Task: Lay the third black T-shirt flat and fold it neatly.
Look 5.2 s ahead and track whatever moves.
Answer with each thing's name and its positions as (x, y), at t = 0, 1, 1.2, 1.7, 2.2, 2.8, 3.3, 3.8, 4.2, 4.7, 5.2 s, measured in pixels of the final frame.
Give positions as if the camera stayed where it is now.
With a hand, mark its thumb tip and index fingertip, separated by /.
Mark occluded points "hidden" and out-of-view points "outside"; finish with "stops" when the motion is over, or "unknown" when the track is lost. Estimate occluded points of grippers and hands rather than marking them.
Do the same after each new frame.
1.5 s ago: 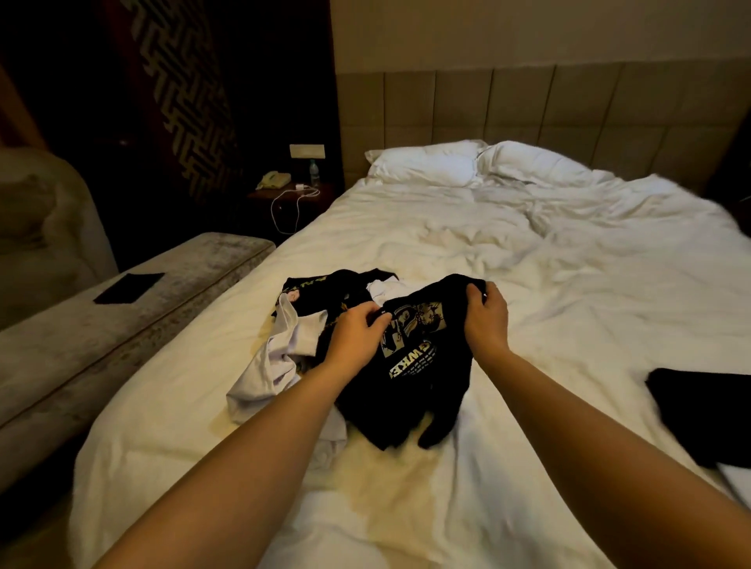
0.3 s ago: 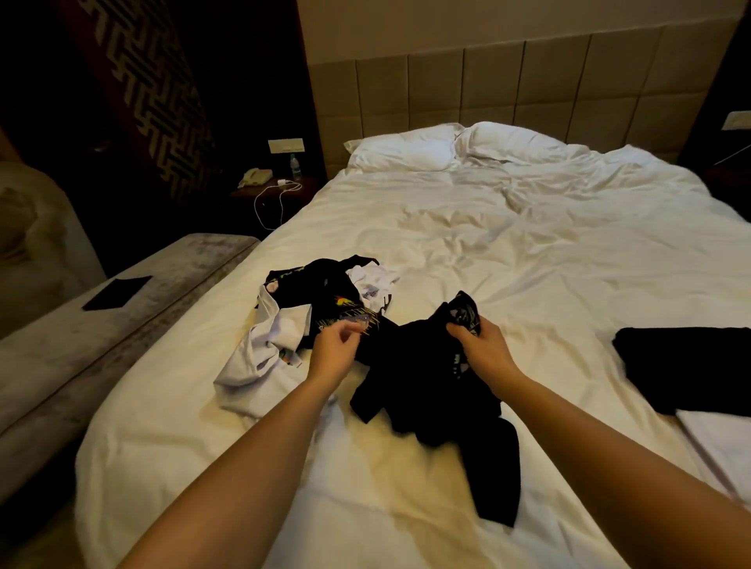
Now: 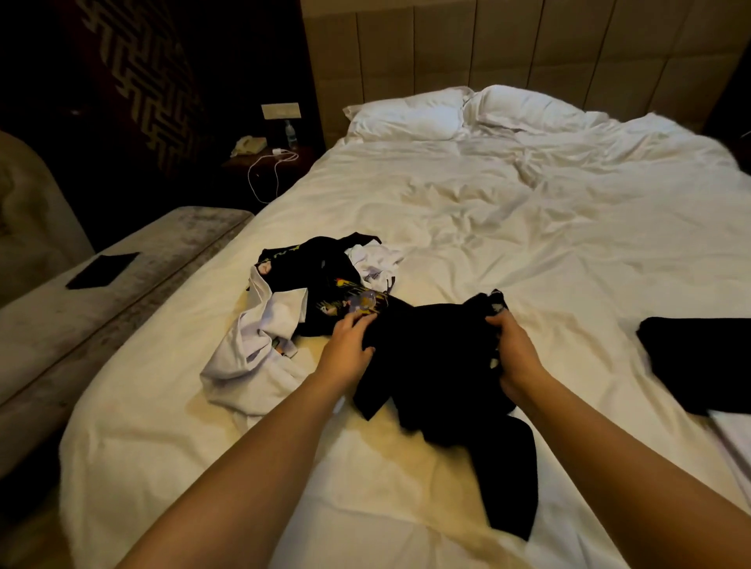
black T-shirt with white lettering and portraits: (446, 378) (481, 390) (498, 396) (539, 454) (532, 454) (518, 450) (494, 451) (467, 416) (452, 414) (469, 438) (495, 451)
black T-shirt with yellow graphic: (350, 305) (382, 339) (401, 358) (421, 403) (413, 391) (402, 415) (367, 404) (304, 307) (309, 322) (312, 375) (312, 375)
left hand: (370, 348)/(373, 316) (442, 298)/(450, 298) (481, 292)/(490, 292) (454, 382)/(445, 399) (484, 385)/(460, 361) (347, 321)/(340, 327) (396, 434)/(387, 417) (276, 271)/(270, 278) (315, 301)/(302, 280) (467, 404)/(454, 408) (511, 373)/(509, 372)
right hand: (486, 320)/(476, 325) (513, 335)/(502, 324) (551, 335)/(536, 317) (588, 417)/(601, 435) (567, 430)/(577, 443) (556, 382)/(574, 387) (499, 419)/(493, 404) (475, 373)/(466, 360) (447, 371)/(437, 357) (478, 393)/(483, 397) (527, 370)/(532, 382)

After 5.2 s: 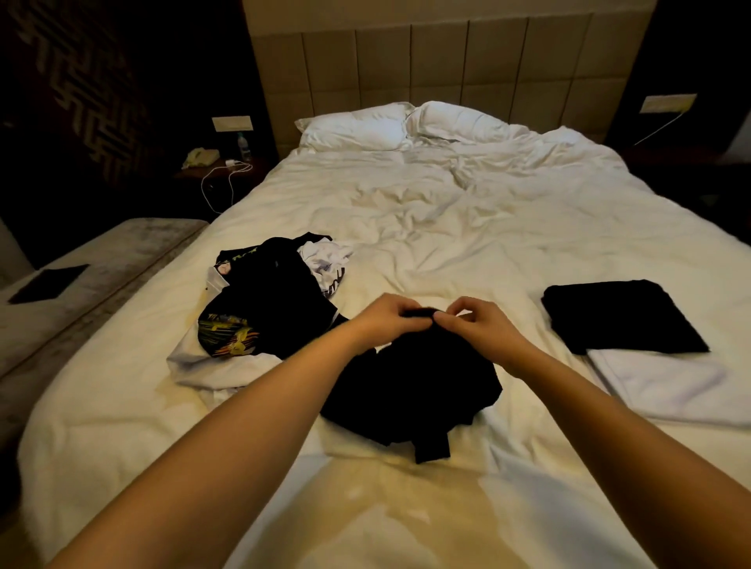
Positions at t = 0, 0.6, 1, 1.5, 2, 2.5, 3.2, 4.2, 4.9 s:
black T-shirt with white lettering and portraits: (417, 381) (393, 379) (380, 363) (410, 292) (428, 297) (402, 303) (380, 315) (376, 328) (422, 233)
left hand: (427, 322)/(427, 323) (378, 314)/(383, 302) (398, 283)/(395, 289) (371, 191)/(367, 206) (430, 153)/(432, 179) (403, 179)/(406, 191) (336, 239)/(329, 248) (342, 190)/(336, 215) (299, 86)/(306, 108)
right hand: (434, 314)/(441, 325) (414, 320)/(417, 329) (417, 312)/(416, 334) (481, 210)/(472, 231) (457, 186)/(465, 212) (427, 271)/(429, 258) (450, 236)/(453, 242) (457, 283)/(450, 282) (511, 65)/(507, 73)

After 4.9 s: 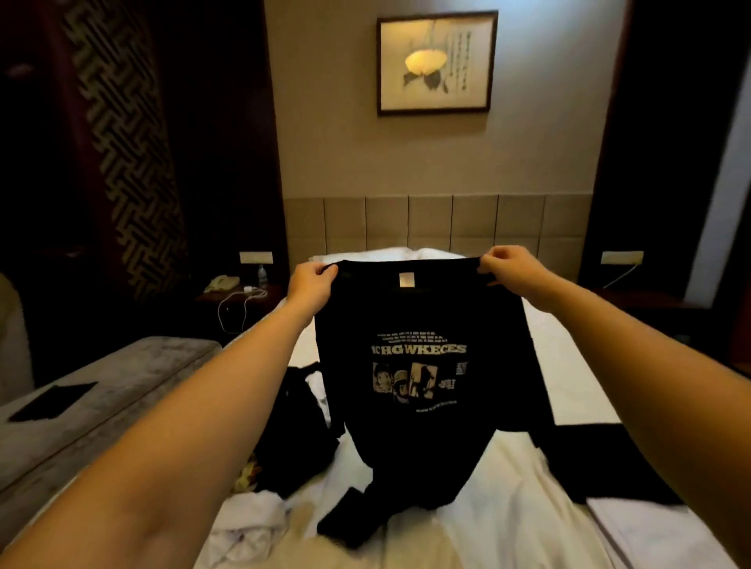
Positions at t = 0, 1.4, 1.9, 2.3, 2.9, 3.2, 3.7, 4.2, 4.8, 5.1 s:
black T-shirt with white lettering and portraits: (422, 387) (463, 489) outside outside (416, 568) (418, 562) (414, 555) (414, 555) (411, 550) (412, 543)
left hand: (333, 269)/(337, 282) (334, 336)/(337, 347) (335, 376)/(329, 384) (338, 413)/(336, 424) (355, 429)/(352, 441) (363, 431)/(359, 439) (370, 446)/(357, 422) (370, 564)/(374, 552) outside outside
right hand: (479, 267)/(477, 272) (533, 319)/(523, 330) (529, 383)/(526, 399) (513, 425)/(514, 436) (484, 445)/(483, 454) (480, 441)/(485, 454) (464, 468)/(474, 443) outside outside outside

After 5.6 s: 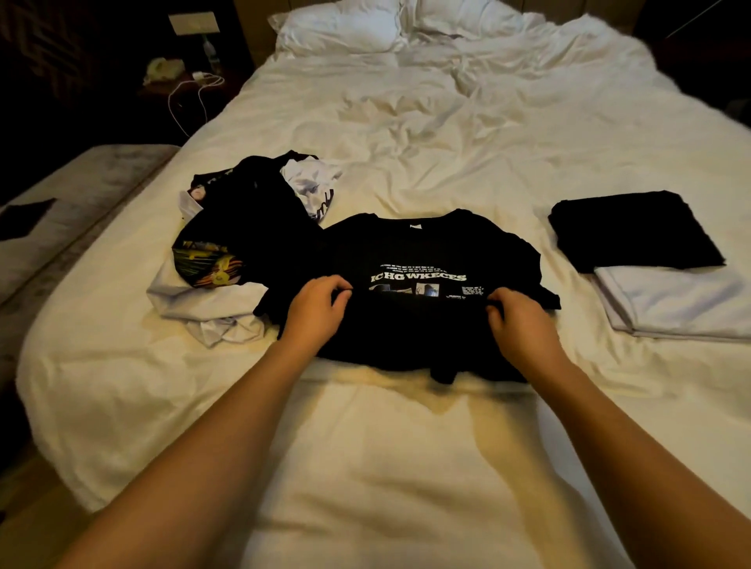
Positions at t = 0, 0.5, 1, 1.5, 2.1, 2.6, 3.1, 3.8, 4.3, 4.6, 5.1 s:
black T-shirt with white lettering and portraits: (417, 299) (418, 293) (420, 287) (420, 286) (421, 287) (418, 287) (416, 321) (422, 380) (422, 380) (422, 380) (430, 358)
left hand: (346, 289)/(347, 288) (387, 337)/(376, 315) (381, 348)/(377, 317) (361, 318)/(363, 314) (362, 292)/(364, 296) (356, 296)/(358, 301) (345, 393)/(344, 401) (374, 459)/(369, 463) (449, 374)/(454, 372) (486, 333)/(491, 326) (520, 289)/(516, 276)
right hand: (492, 305)/(488, 302) (451, 336)/(462, 314) (470, 327)/(466, 322) (469, 316)/(468, 311) (446, 335)/(465, 320) (473, 335)/(472, 328) (498, 378)/(496, 395) (465, 456)/(472, 470) (488, 372)/(486, 372) (522, 327)/(526, 314) (551, 307)/(543, 297)

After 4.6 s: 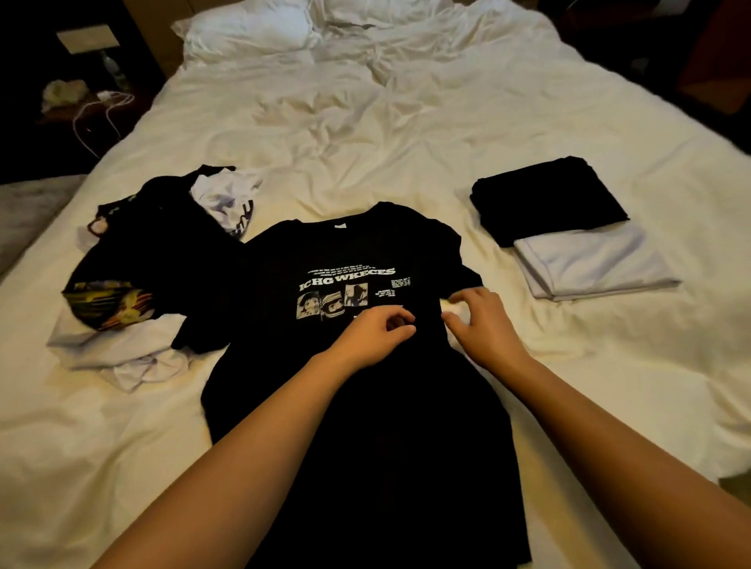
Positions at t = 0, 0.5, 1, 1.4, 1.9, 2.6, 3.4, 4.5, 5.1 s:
black T-shirt with white lettering and portraits: (364, 381) (370, 358) (381, 345) (378, 352) (369, 355) (366, 372) (365, 345) (358, 334) (372, 350)
left hand: (412, 326)/(417, 317) (444, 275)/(440, 262) (466, 262)/(464, 266) (458, 284)/(455, 282) (419, 296)/(411, 296) (443, 303)/(442, 297) (482, 295)/(491, 281) (534, 230)/(536, 233) (474, 213)/(482, 215)
right hand: (445, 313)/(450, 299) (477, 287)/(468, 278) (523, 262)/(511, 264) (524, 251)/(498, 277) (472, 272)/(474, 277) (462, 264)/(459, 279) (500, 236)/(506, 230) (527, 278)/(524, 294) (494, 252)/(505, 269)

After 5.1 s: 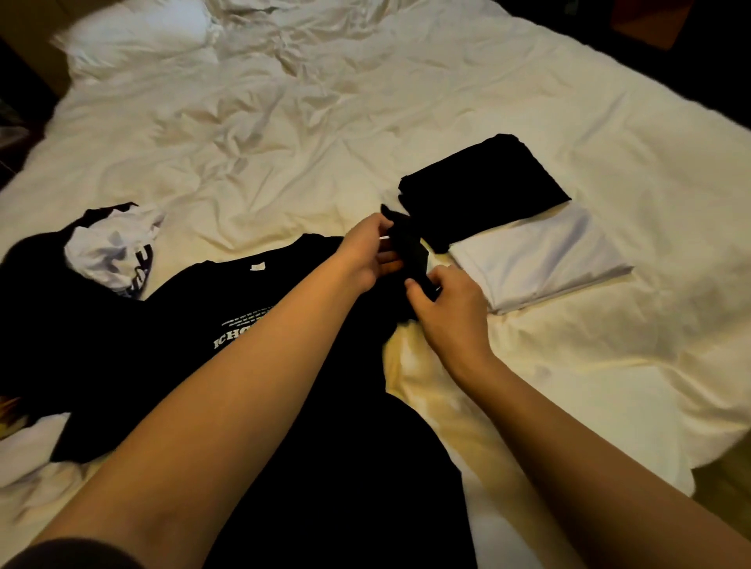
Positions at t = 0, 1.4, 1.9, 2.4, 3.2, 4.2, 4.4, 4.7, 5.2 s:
black T-shirt with white lettering and portraits: (305, 405) (315, 413) (315, 413) (314, 409) (313, 398) (332, 401) (337, 397) (330, 391) (336, 393)
left hand: (388, 229)/(396, 232) (278, 305)/(255, 282) (120, 383)/(101, 366) (24, 403)/(32, 409) (24, 404)/(19, 387) (132, 343)/(139, 347) (158, 341)/(159, 362) (163, 325)/(166, 346) (158, 334)/(143, 345)
right hand: (412, 279)/(427, 297) (300, 300)/(315, 257) (171, 355)/(192, 315) (87, 440)/(92, 393) (57, 405)/(62, 410) (226, 320)/(235, 337) (212, 312)/(234, 320) (227, 299)/(224, 303) (246, 316)/(258, 303)

